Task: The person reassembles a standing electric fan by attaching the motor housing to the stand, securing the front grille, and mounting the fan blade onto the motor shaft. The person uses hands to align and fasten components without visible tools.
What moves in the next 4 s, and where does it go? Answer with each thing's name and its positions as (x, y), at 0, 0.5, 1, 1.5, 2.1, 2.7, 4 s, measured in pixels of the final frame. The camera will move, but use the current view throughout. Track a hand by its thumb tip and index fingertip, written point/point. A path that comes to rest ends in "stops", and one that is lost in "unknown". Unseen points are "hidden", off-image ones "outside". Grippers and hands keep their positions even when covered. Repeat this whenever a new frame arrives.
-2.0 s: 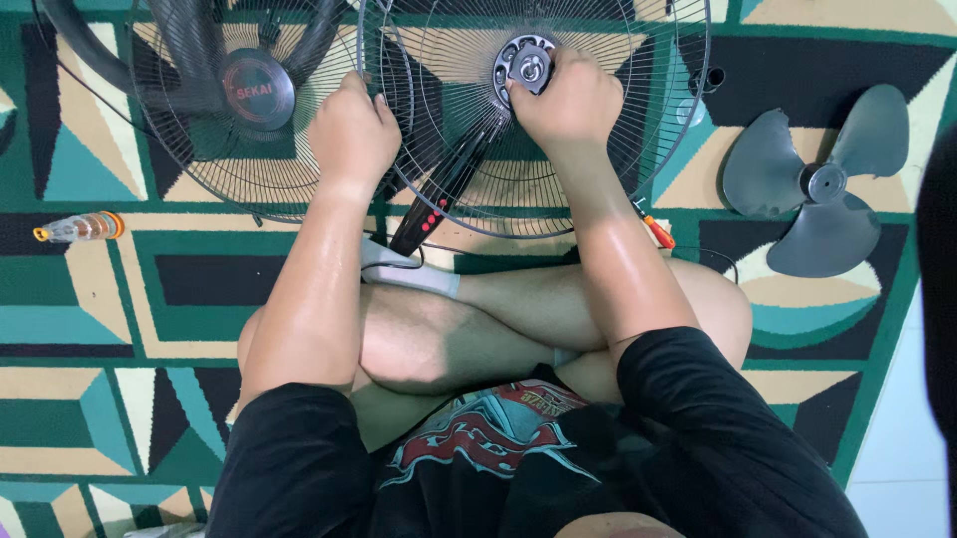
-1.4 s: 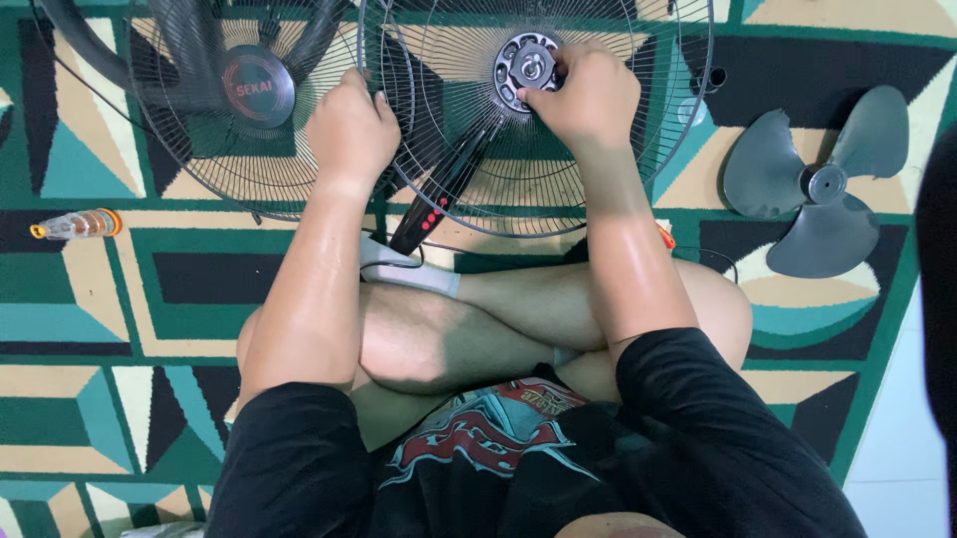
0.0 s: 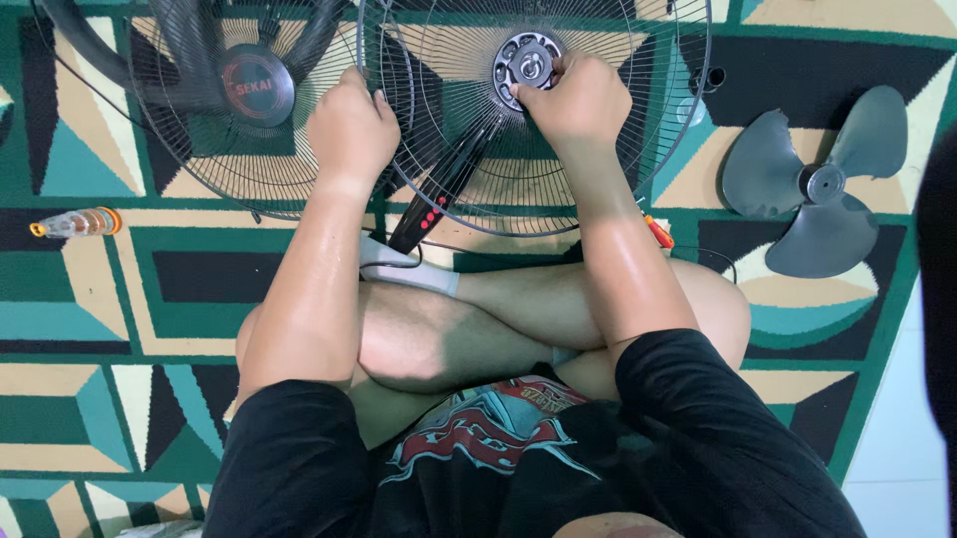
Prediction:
grey three-blade fan propeller: (824, 184) (824, 184) (824, 184) (824, 184) (811, 175) (948, 126) (718, 84)
left hand: (378, 95)/(362, 92) (384, 102)/(364, 90) (379, 98)/(355, 83) (375, 94)/(355, 77) (383, 89)/(359, 79) (396, 85)/(339, 41) (359, 74)/(334, 3)
right hand: (518, 92)/(556, 71) (548, 103)/(582, 55) (842, 77)/(842, 91) (855, 172)/(851, 172) (774, 187)/(766, 190) (868, 155)/(878, 147) (722, 101)/(732, 83)

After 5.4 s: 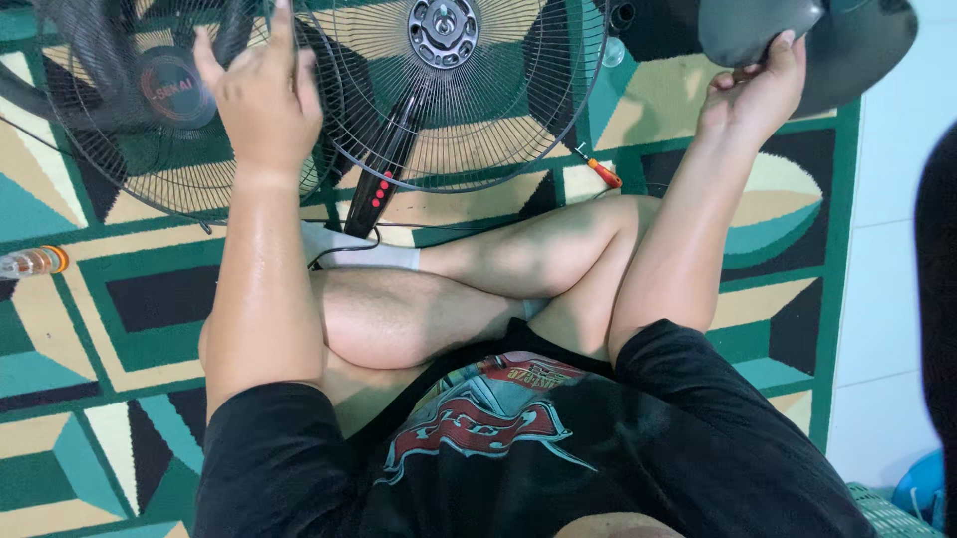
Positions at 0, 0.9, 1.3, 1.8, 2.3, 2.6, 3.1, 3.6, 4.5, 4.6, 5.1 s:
grey three-blade fan propeller: (808, 22) (797, 19) (639, 16) (785, 22) (779, 36) (699, 82) stops
black blade cap: (622, 16) (622, 16) (622, 16) (622, 16) (622, 16) (622, 16) outside outside (487, 16) outside outside
standing fan with rear wire grille: (443, 42) (442, 44) (436, 41) (437, 41) (439, 39) (439, 42) (438, 46) (422, 47) (398, 62) (402, 60) (414, 44)
left hand: (303, 80)/outside (303, 70)/outside (308, 79)/(272, 8) (306, 81)/(269, 9) (303, 78)/(273, 7) (303, 76)/(276, 6) (294, 75)/(265, 10) (298, 73)/(276, 19) (314, 65)/(286, 19) (316, 65)/(290, 25) (318, 68)/(291, 34)
right hand: (790, 38)/(787, 24) (744, 55)/(755, 42) (687, 18)/outside (770, 39)/(754, 3) (770, 93)/(773, 92) (711, 116)/(720, 125) (647, 19)/(641, 1) outside (489, 37)/outside (494, 28)/outside outside

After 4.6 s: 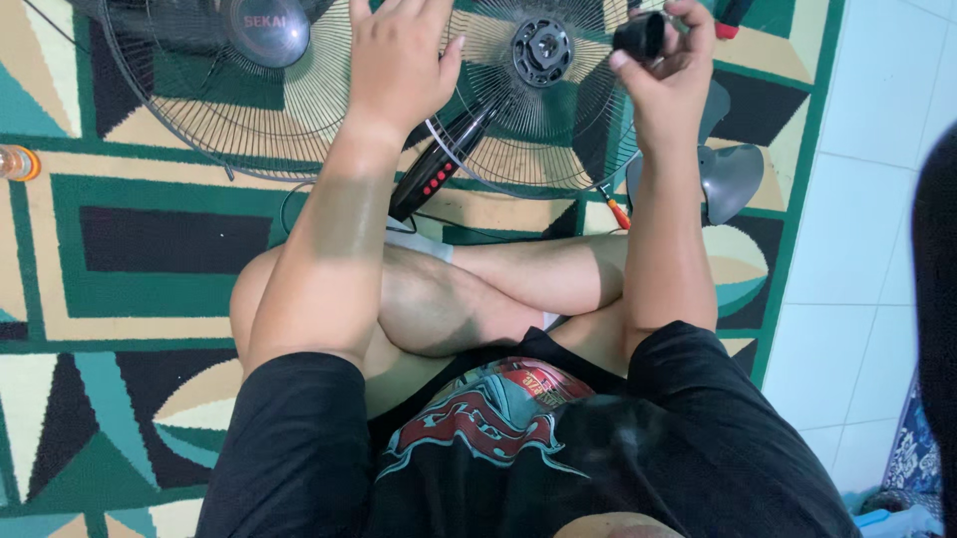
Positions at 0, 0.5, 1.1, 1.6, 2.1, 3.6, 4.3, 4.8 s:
grey three-blade fan propeller: (703, 160) (703, 160) (703, 160) (703, 160) (703, 160) (677, 62) (667, 35) (607, 36)
black blade cap: (640, 36) (762, 33) hidden hidden (665, 139) stops
standing fan with rear wire grille: (540, 61) (549, 51) (565, 50) (559, 59) (561, 57) (544, 62) hidden hidden
left hand: (453, 41)/outside (450, 44)/(442, 5) (439, 54)/outside (432, 63)/outside (437, 59)/outside (428, 43)/outside unknown
right hand: (616, 60)/(664, 13) (790, 37)/(758, 39) (792, 70)/(806, 94) (678, 134)/(701, 130) (663, 127)/(696, 127) (672, 74)/(723, 44) (661, 36)/outside (604, 65)/(633, 14)

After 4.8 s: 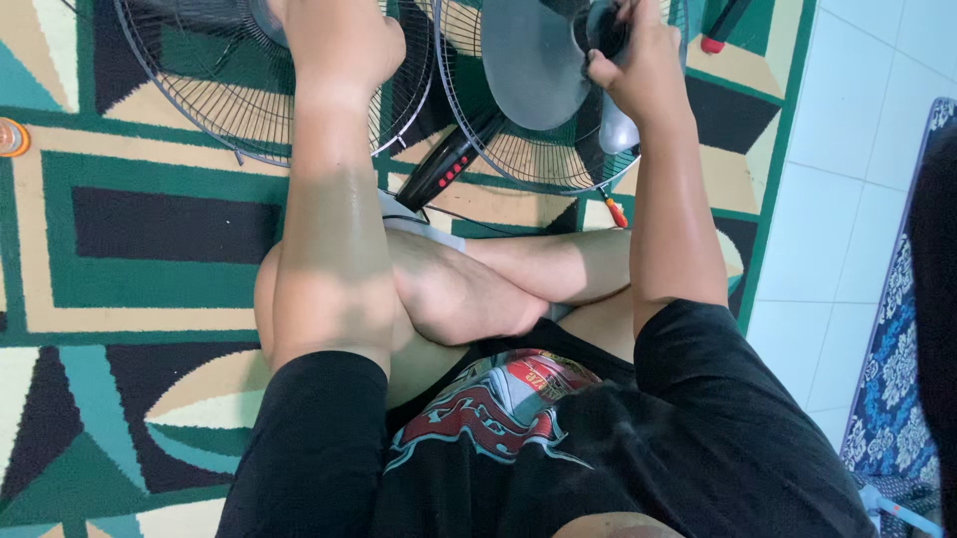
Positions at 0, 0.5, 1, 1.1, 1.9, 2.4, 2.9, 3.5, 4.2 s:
grey three-blade fan propeller: (601, 30) (592, 33) (580, 34) (576, 34) (567, 27) (565, 27) (561, 23) (554, 26) (567, 26)
right hand: (596, 59)/(627, 9) (586, 62)/(613, 14) (570, 61)/(606, 20) (569, 60)/(603, 15) (549, 40)/(598, 17) (557, 53)/(579, 9) (614, 78)/(651, 38) (621, 66)/(635, 44) (703, 137)/(693, 133)

